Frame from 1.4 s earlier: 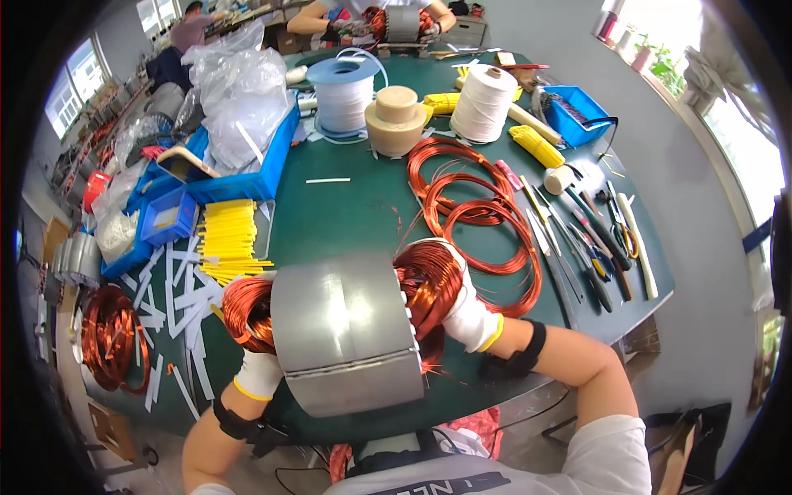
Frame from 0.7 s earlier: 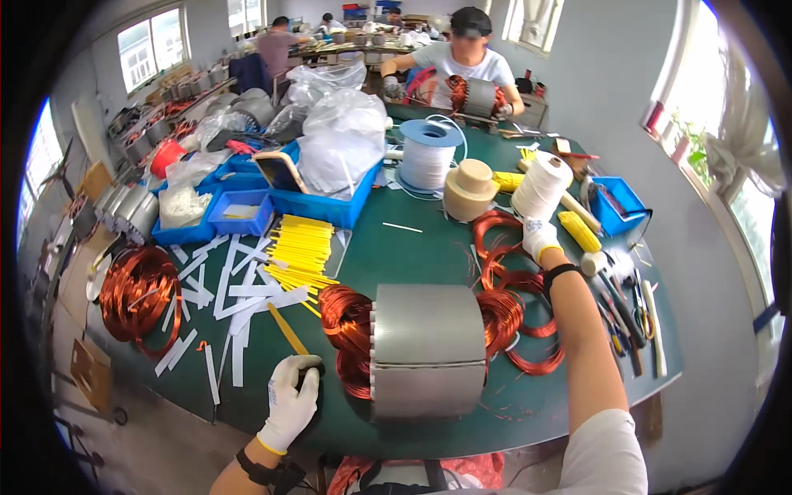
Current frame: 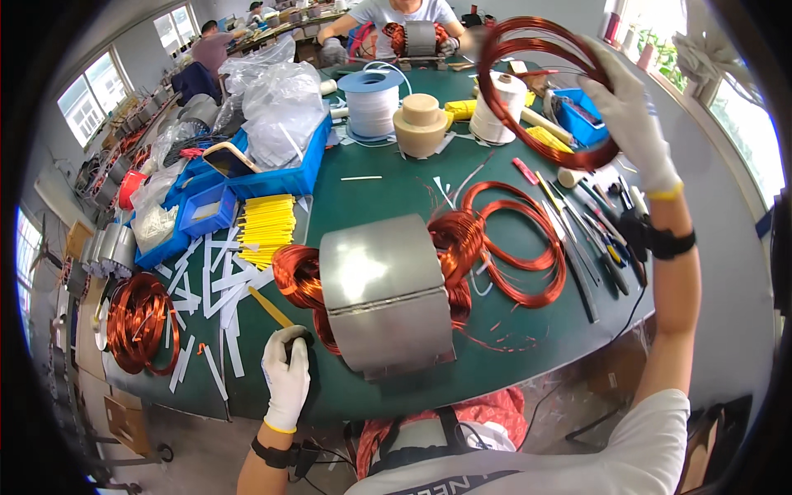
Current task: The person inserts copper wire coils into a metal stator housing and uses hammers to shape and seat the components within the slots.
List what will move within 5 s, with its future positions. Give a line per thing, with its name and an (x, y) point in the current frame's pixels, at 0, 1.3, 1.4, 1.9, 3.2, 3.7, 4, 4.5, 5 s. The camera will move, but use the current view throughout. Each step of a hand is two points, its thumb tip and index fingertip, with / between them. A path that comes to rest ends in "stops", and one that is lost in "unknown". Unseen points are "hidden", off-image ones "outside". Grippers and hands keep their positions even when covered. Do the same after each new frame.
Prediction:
thick copper coil bundle: (548, 93) (547, 315) (545, 317) (533, 338) (475, 191) stops
copper coil with white-sleeved lead: (522, 254) (522, 254) (522, 254) (522, 254) (564, 243) (563, 246) (572, 248) (573, 324) (477, 410)
thin copper wire coil: (510, 226) (510, 226) (510, 226) (510, 226) (565, 239) stops
left hand: (298, 343)/(300, 334) (544, 376)/(547, 384) (543, 382)/(545, 389) (519, 397)/(512, 397) unknown
right hand: (587, 78)/(582, 38) (562, 240)/(566, 217) (551, 237)/(556, 211) (494, 158)/(501, 144) (587, 214)/(584, 205) (589, 217)/(582, 203) (597, 216)/(591, 216) (547, 399)/(532, 389) (586, 351)/(567, 333)

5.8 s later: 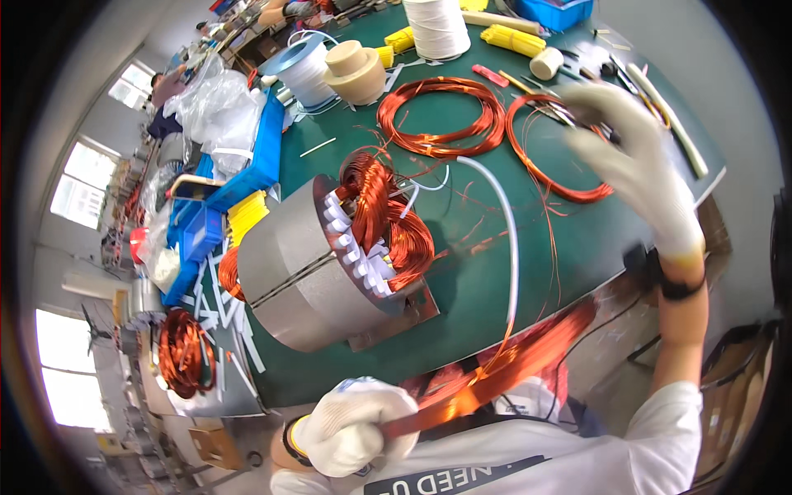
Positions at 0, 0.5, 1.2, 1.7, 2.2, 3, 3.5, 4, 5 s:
grey metal stator with copper windings: (312, 265) (312, 265) (312, 265) (312, 265) (312, 265) (312, 265) (312, 265) (312, 265) (336, 264)
copper coil with white-sleeved lead: (495, 371) (620, 165) (560, 159) stops
left hand: (368, 442)/(407, 443) (590, 416)/(621, 355) (404, 431)/(412, 396) (270, 242)/(277, 194) (266, 248)/(273, 199) (269, 248)/(277, 199) (267, 252)/(274, 204) (224, 295)/(194, 242) (298, 318)/(317, 283)
right hand: (582, 150)/(574, 112) (704, 206)/(667, 166) (440, 164)/(427, 138) (405, 183)/(394, 173) (441, 176)/(435, 176) (416, 81)/(409, 77) (480, 132)/(485, 113) (531, 315)/(525, 302) (426, 254)/(380, 230)

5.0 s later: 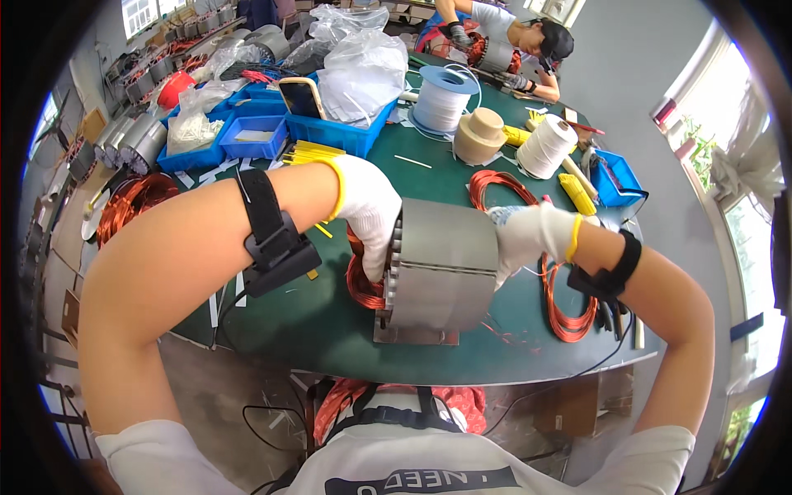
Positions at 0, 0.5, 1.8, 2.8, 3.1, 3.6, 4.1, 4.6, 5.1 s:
grey metal stator with copper windings: (442, 266) (445, 271) (427, 287) (427, 278) (434, 289) (408, 265) (402, 258) (400, 259) (393, 260)
left hand: (370, 283)/(384, 264) (370, 256)/(385, 225) (371, 275)/(372, 252) (377, 275)/(370, 248) (375, 273)/(371, 250) (357, 256)/(367, 231) (348, 249)/(381, 214) (359, 240)/(379, 216) (355, 236)/(375, 211)
right hand: (488, 295)/(456, 260) (490, 273)/(482, 242) (459, 280)/(462, 264) (460, 279)/(461, 259) (463, 282)/(460, 259) (462, 274)/(456, 240) (485, 276)/(479, 220) (473, 288)/(470, 250) (469, 268)/(467, 239)

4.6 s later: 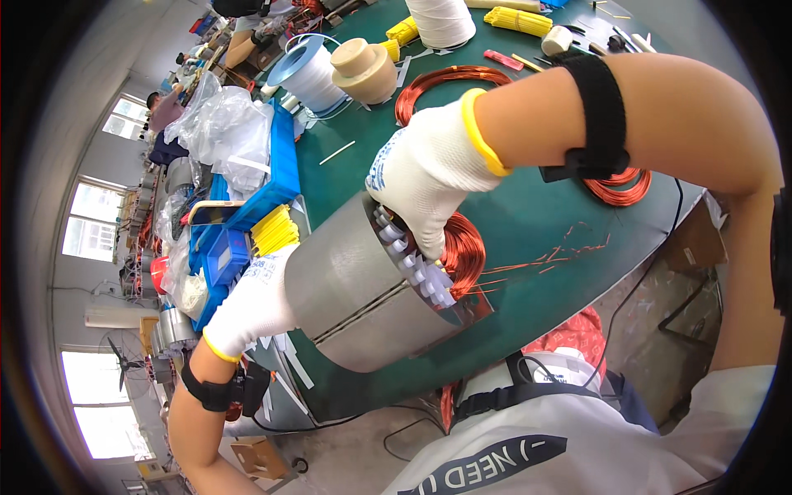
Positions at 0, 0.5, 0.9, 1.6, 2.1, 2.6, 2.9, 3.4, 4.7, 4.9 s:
grey metal stator with copper windings: (363, 285) (363, 287) (357, 289) (351, 274) (375, 283) (379, 271) (378, 273) (385, 273) (362, 284) (362, 284)
copper coil with white-sleeved lead: (613, 173) (613, 173) (613, 173) (613, 173) (613, 173) (613, 173) (613, 173) (613, 173) (588, 141) (600, 139)
left hand: (318, 300)/(318, 262) (318, 294)/(312, 261) (300, 281)/(292, 256) (304, 276)/(297, 246) (313, 287)/(306, 270) (316, 292)/(300, 250) (254, 264)/(284, 242) (270, 258)/(299, 254) (347, 308)/(343, 286) (286, 346)/(278, 318)
right hand: (442, 268)/(420, 216) (432, 238)/(410, 204) (410, 227)/(382, 197) (414, 223)/(390, 187) (433, 226)/(405, 196) (439, 208)/(397, 183) (380, 152)/(382, 169) (381, 176)/(401, 183) (599, 94)/(607, 89) (614, 81)/(615, 74)

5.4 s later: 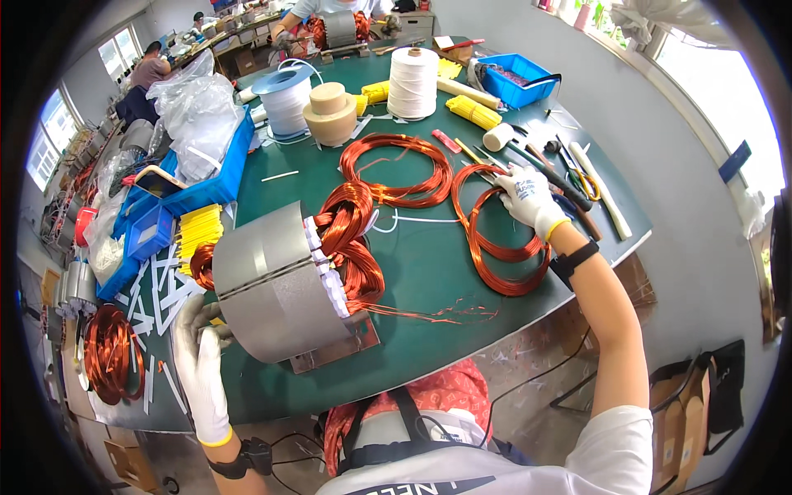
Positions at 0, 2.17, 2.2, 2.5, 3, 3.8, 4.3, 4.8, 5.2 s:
copper coil with white-sleeved lead: (507, 238) (433, 400) (433, 397) (436, 360) (452, 344) (421, 340) (403, 341) stops
left hand: (205, 328)/(192, 297) (381, 445)/(367, 426) (383, 443)/(368, 423) (385, 384)/(374, 391) (404, 362)/(402, 370) (356, 335)/(368, 366) (343, 324)/(362, 369) (299, 333)/(309, 383) (303, 334)/(310, 381)
right hand: (505, 198)/(502, 185) (423, 321)/(405, 303) (421, 305)/(409, 292) (420, 228)/(394, 218) (382, 253)/(394, 233) (438, 274)/(425, 267) (402, 289)/(392, 285) (525, 303)/(503, 327) (512, 299)/(486, 303)

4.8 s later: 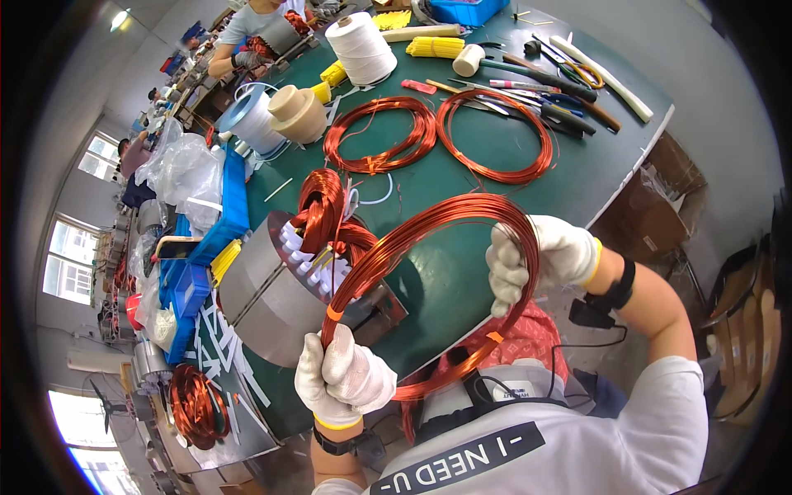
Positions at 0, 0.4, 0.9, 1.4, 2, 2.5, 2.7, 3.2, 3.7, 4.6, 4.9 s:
copper coil with white-sleeved lead: (431, 297) (426, 301) (428, 311) (434, 303) (417, 330) (428, 350) (433, 345) (435, 338) (447, 316) (433, 306) (399, 292)
left hand: (300, 332)/(327, 375) (308, 332)/(331, 373) (322, 346)/(356, 378) (348, 367)/(414, 347) (341, 390)/(384, 395) (391, 383)/(399, 399) (409, 378)/(407, 389) (382, 391)/(404, 387) (384, 350)/(399, 375) (355, 331)/(390, 373) (347, 325)/(385, 370)
right hand: (536, 228)/(523, 262) (522, 227)/(499, 239) (513, 225)/(484, 225) (476, 224)/(457, 198) (482, 267)/(499, 280) (463, 339)/(514, 312) (468, 335)/(516, 314) (481, 311)/(515, 295) (405, 203)/(411, 225) (448, 253)/(450, 238) (440, 243)/(406, 200)

